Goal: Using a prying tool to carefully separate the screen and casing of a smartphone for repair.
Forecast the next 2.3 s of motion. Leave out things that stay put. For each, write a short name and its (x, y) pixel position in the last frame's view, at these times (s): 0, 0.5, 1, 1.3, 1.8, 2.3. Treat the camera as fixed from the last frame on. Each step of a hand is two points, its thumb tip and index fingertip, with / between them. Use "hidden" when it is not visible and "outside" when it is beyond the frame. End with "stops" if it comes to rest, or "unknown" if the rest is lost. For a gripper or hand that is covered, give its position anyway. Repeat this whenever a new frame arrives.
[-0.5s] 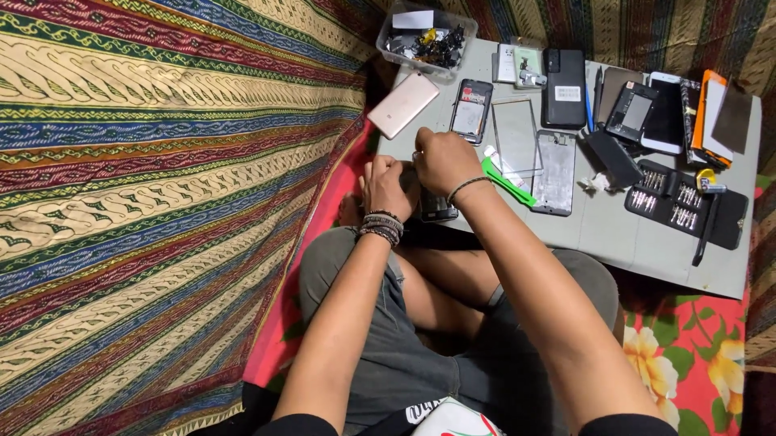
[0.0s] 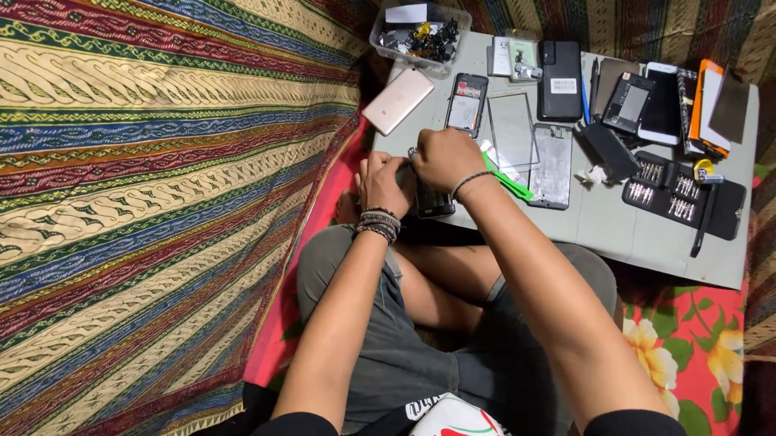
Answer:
small metal screwdriver: (412, 153) (416, 150) (414, 147) (413, 147) (416, 148) (428, 147)
right hand: (424, 154)/(427, 153) (420, 151)/(420, 141) (419, 149)/(424, 146) (421, 149)/(426, 145) (424, 149)/(427, 135) (433, 149)/(435, 141)

